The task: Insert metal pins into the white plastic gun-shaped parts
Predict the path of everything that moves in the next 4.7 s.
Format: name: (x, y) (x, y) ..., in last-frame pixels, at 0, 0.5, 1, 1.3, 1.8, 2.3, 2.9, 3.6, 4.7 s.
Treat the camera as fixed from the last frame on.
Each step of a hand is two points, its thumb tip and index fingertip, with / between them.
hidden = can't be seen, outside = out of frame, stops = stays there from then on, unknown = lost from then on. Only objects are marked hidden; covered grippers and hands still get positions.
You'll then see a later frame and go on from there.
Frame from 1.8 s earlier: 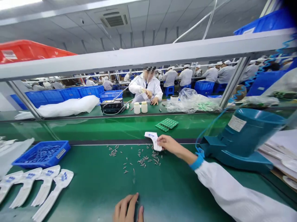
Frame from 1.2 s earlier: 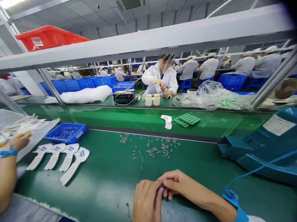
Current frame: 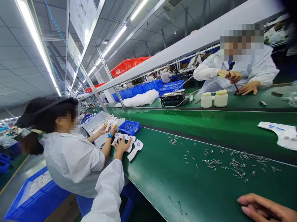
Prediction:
white plastic gun-shaped part: (136, 149) (146, 158) (182, 190) (190, 192) (199, 199) (192, 199) (188, 200) (190, 200) (189, 197)
white plastic gun-shaped part: (131, 141) (141, 147) (169, 166) stops
white plastic gun-shaped part: (124, 138) (132, 141) (152, 154) (154, 156) stops
white plastic gun-shaped part: (116, 138) (124, 140) (139, 152) stops
left hand: (128, 142)/(124, 139) (139, 146)/(133, 143) (168, 161)/(153, 152) (196, 221)/(197, 201) outside outside/(205, 213) outside/(207, 207) outside/(205, 206) outside/(206, 204)

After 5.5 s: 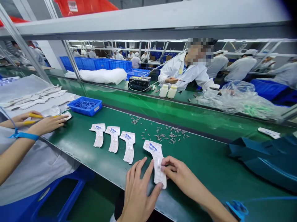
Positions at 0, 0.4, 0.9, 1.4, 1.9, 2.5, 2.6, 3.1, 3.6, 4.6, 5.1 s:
white plastic gun-shaped part: (158, 160) (200, 120) (242, 128) stops
white plastic gun-shaped part: (129, 144) (129, 142) (131, 142) (133, 142) (136, 145) (136, 145) (136, 145) (136, 145) (136, 145) (136, 145) (135, 141)
left hand: (155, 181)/(153, 161) (131, 161)/(132, 150) (133, 161)/(135, 150) (134, 162)/(136, 151) (173, 159)/(176, 152) (180, 156)/(181, 156) (179, 155)/(180, 156) (181, 156)/(181, 159) (181, 157)/(182, 155) (184, 157)/(185, 158) (145, 152)/(147, 145)
right hand: (160, 166)/(162, 168) (190, 122)/(191, 124) (189, 139)/(187, 138) (196, 144)/(195, 145) (185, 154)/(184, 152) (184, 155)/(181, 148) (184, 154)/(181, 147) (186, 154)/(184, 147) (185, 154)/(183, 145) (189, 156)/(182, 148) outside

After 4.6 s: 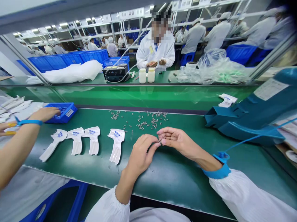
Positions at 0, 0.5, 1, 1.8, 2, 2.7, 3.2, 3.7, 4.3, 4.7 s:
white plastic gun-shaped part: (117, 142) (115, 139) (127, 143) (157, 154) (156, 153) (153, 156) (155, 155) (153, 155) (152, 157) (146, 159)
left hand: (158, 144)/(160, 145) (118, 151)/(120, 143) unknown
right hand: (161, 142)/(157, 135) (255, 92)/(253, 89) (267, 73)/(259, 71) (156, 164)/(158, 169) (154, 166)/(157, 171) (155, 169)/(160, 171) (159, 161)/(163, 167) (159, 162)/(163, 165) (165, 122)/(162, 120) (163, 145)/(162, 144)

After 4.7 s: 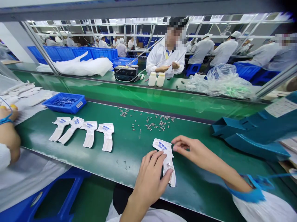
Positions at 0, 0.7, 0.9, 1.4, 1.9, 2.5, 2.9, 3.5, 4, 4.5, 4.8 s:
white plastic gun-shaped part: (167, 155) (167, 157) (167, 157) (171, 151) (201, 96) (236, 112) stops
white plastic gun-shaped part: (107, 134) (107, 134) (107, 134) (107, 134) (106, 133) (141, 151) (156, 151) stops
left hand: (169, 171)/(169, 157) (171, 175)/(169, 159) (172, 176)/(170, 159) (169, 173)/(167, 153) (119, 152)/(115, 140) (145, 175)/(147, 166) (153, 179)/(159, 171) (154, 179)/(161, 171) (155, 179)/(162, 171) (155, 180)/(162, 171) (156, 179)/(160, 164)
right hand: (173, 146)/(171, 145) (170, 163)/(173, 170) (170, 162)/(172, 167) (166, 160)/(165, 149) (181, 111)/(179, 107) (177, 120)/(173, 119) (175, 121)/(172, 120) (179, 128)/(176, 129) (176, 138)/(174, 136) (174, 136)/(171, 138) (165, 154)/(163, 158)

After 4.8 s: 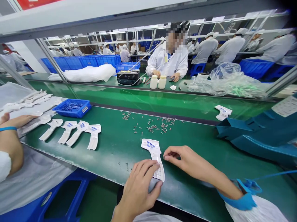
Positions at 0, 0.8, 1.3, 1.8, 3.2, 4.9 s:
white plastic gun-shaped part: (155, 154) (150, 153) (150, 154) (149, 154) (142, 154) hidden
left hand: (157, 181)/(161, 166) (160, 178)/(156, 156) (160, 177)/(155, 157) (160, 177)/(156, 157) (161, 178)/(156, 157) (102, 148)/(98, 140)
right hand: (165, 156)/(164, 161) (159, 159)/(159, 160) (171, 130)/(169, 128) (169, 131)/(165, 129) (159, 162)/(160, 167) unknown

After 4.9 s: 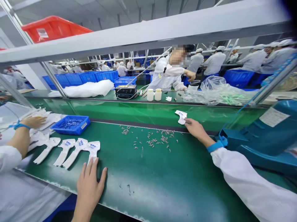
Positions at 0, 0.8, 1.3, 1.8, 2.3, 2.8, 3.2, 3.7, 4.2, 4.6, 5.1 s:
white plastic gun-shaped part: (93, 152) (162, 173) (166, 181) (166, 181) (162, 178) (159, 175) (159, 174) (159, 173) (161, 173) (160, 173) (158, 173)
left hand: (102, 167)/(97, 159) (168, 206)/(170, 191) (169, 161)/(171, 160) (165, 170)/(166, 160) (163, 174)/(162, 164) (171, 196)/(160, 169) (171, 195)/(160, 171) (170, 195)/(161, 171) (169, 194)/(160, 172) (171, 195)/(161, 172) (163, 188)/(162, 178)

